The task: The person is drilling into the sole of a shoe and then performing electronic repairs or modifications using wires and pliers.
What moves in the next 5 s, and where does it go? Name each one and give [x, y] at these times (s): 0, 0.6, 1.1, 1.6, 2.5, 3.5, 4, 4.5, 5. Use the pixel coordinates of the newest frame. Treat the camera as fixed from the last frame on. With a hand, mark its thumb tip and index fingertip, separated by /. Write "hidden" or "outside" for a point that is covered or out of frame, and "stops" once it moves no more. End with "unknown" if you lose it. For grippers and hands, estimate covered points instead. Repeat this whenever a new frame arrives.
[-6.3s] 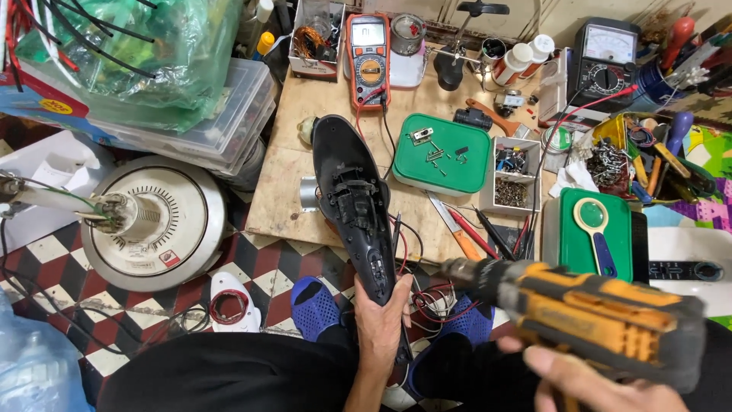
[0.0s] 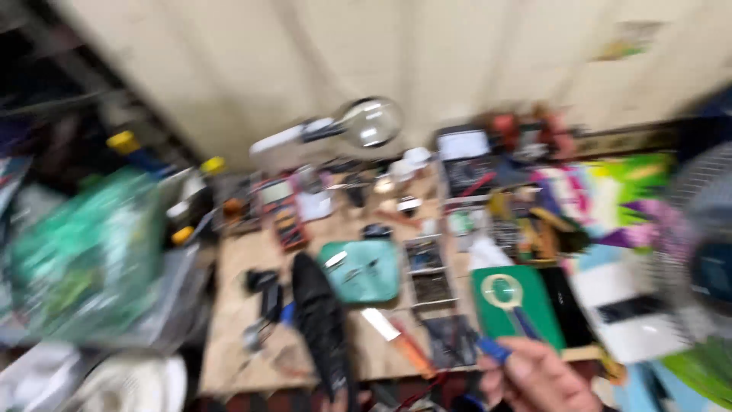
long black plastic appliance housing: [324, 332] [284, 357] [285, 365] [311, 359] [331, 369] [332, 366] [334, 367] [337, 366] [300, 380]
blue-handled screwdriver: [486, 346] [353, 389] [332, 403] [331, 411] outside outside outside outside [361, 368]
left hand: [340, 391]/[350, 382] outside/[281, 396] outside outside outside outside outside outside outside
right hand: [514, 366]/[499, 344] outside/[349, 398] outside/[327, 408] [330, 397]/[323, 401] [370, 380]/[355, 377] [355, 393]/[355, 376] [342, 409]/[340, 411] [345, 408]/outside [375, 351]/[363, 355]

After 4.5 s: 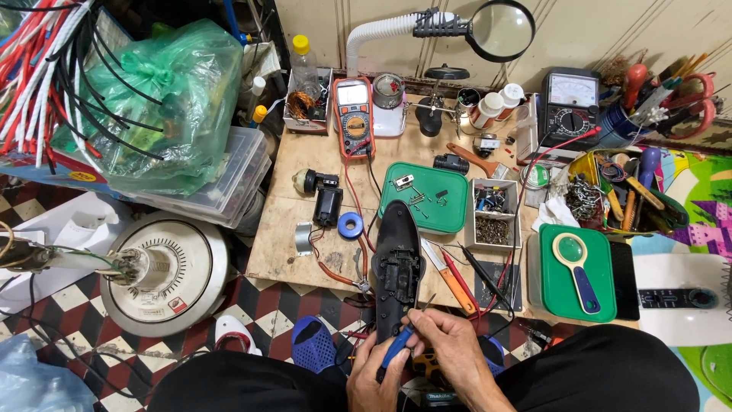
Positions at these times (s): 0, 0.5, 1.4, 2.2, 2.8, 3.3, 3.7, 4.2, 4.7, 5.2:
long black plastic appliance housing: [398, 278] [364, 280] [377, 254] [357, 256] [365, 262] stops
blue-handled screwdriver: [403, 338] [442, 283] [468, 311] [419, 308] [400, 307] [402, 308] [400, 307] hidden hidden hidden
left hand: [403, 359]/[397, 343] [383, 354]/[342, 328] [397, 337]/[371, 314] [391, 321]/[359, 306] [389, 319]/[388, 319] stops
right hand: [414, 314]/[402, 329] [463, 270]/[445, 272] [465, 280]/[453, 279] [415, 320]/[416, 306] [398, 314]/[399, 310] [400, 313]/[400, 311] [394, 311]/[397, 308] [380, 298]/[391, 299] [378, 304]/[385, 306] [383, 311]/[381, 304]

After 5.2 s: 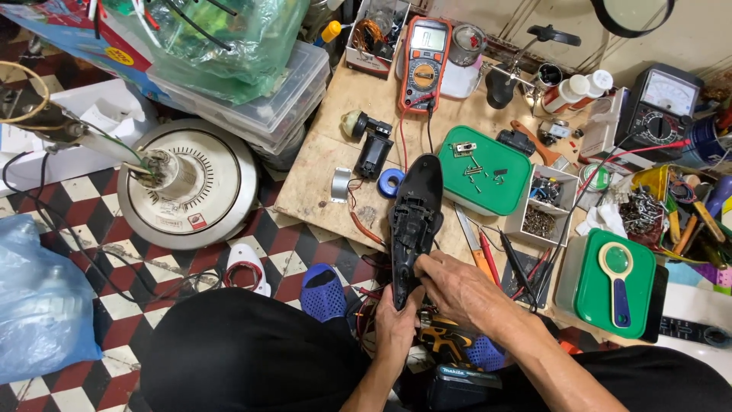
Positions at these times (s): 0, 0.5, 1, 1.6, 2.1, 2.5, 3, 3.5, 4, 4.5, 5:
blue-handled screwdriver: hidden hidden [432, 270] [436, 272] [440, 274] [449, 278] [442, 279] [445, 277] [434, 276] [433, 273] hidden
left hand: [421, 292]/[416, 295] [421, 290]/[414, 294] [423, 289]/[415, 289] [420, 296]/[415, 289] [424, 292]/[417, 291] [425, 293]/[416, 290] [415, 290]/[415, 285] [417, 290]/[415, 285] [426, 289]/[418, 286] [427, 290]/[417, 284] [424, 292]/[411, 281]
right hand: [429, 286]/[429, 279] [429, 275]/[427, 269] [429, 276]/[428, 258] [433, 268]/[433, 250] [436, 276]/[443, 262] [446, 285]/[452, 277] [434, 282]/[439, 280] [434, 280]/[439, 280] [428, 283]/[436, 273] [426, 280]/[433, 271] [415, 266]/[433, 270]

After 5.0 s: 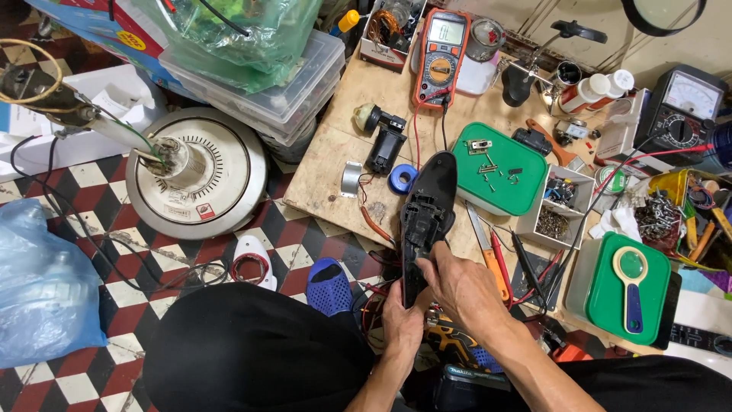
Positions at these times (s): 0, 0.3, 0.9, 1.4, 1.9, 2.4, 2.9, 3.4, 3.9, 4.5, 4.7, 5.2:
blue-handled screwdriver: hidden hidden hidden hidden hidden hidden hidden [434, 280] [454, 298] [460, 279] [461, 272] [466, 254]
left hand: [431, 291]/[418, 279] [431, 293]/[418, 282] [433, 293]/[419, 281] [433, 292]/[419, 281] [433, 293]/[419, 282] [432, 294]/[418, 283] [432, 293]/[418, 285] [429, 295]/[417, 285] [431, 296]/[419, 286] [434, 305]/[427, 298] [436, 302]/[423, 283] [402, 281]/[429, 287]
right hand: [424, 264]/[442, 269] [424, 277]/[435, 277] [426, 277]/[435, 271] [429, 279]/[432, 274] [437, 285]/[436, 275] [427, 267]/[441, 271] [437, 276]/[435, 255] [444, 295]/[433, 260] [454, 304]/[452, 302] [462, 255]/[443, 257] [462, 256]/[428, 269] [448, 251]/[433, 232]

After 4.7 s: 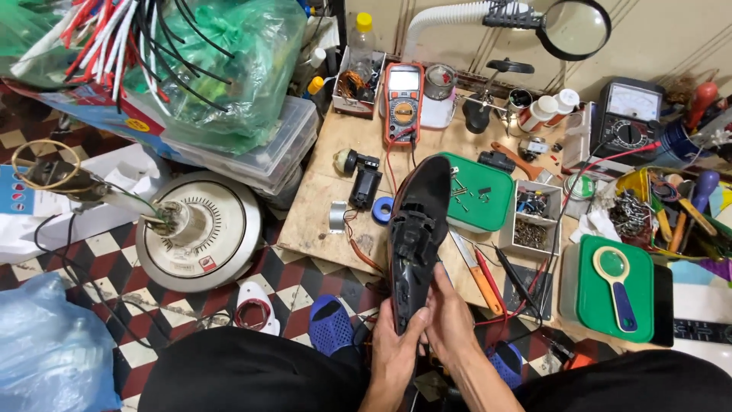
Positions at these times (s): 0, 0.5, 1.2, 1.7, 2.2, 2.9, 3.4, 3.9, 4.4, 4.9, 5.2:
long black plastic appliance housing: [415, 243] [404, 234] [402, 221] [406, 227] [403, 225] [410, 227] [406, 222] [403, 227] [404, 226] [412, 228] [418, 231]
blue-handled screwdriver: [443, 280] [443, 262] [443, 262] [443, 262] [443, 262] [443, 262] [443, 262] [443, 262] [443, 262] [443, 262] hidden
left hand: [423, 313]/[412, 297] [386, 296]/[414, 299] [375, 288]/[419, 295] [377, 293]/[413, 294] [375, 289]/[422, 299] [385, 295]/[409, 289] [382, 293]/[417, 301] [379, 293]/[423, 293] [382, 293]/[423, 304] [388, 299]/[412, 298] [392, 297]/[403, 295]
right hand: [441, 265]/[412, 282] [422, 261]/[409, 247] [432, 251]/[404, 265] [431, 255]/[410, 269] [435, 265]/[416, 246] [418, 312]/[419, 304] [421, 312]/[416, 318] [418, 341]/[413, 329] [430, 293]/[425, 293] [418, 277]/[412, 261] [420, 274]/[417, 265]

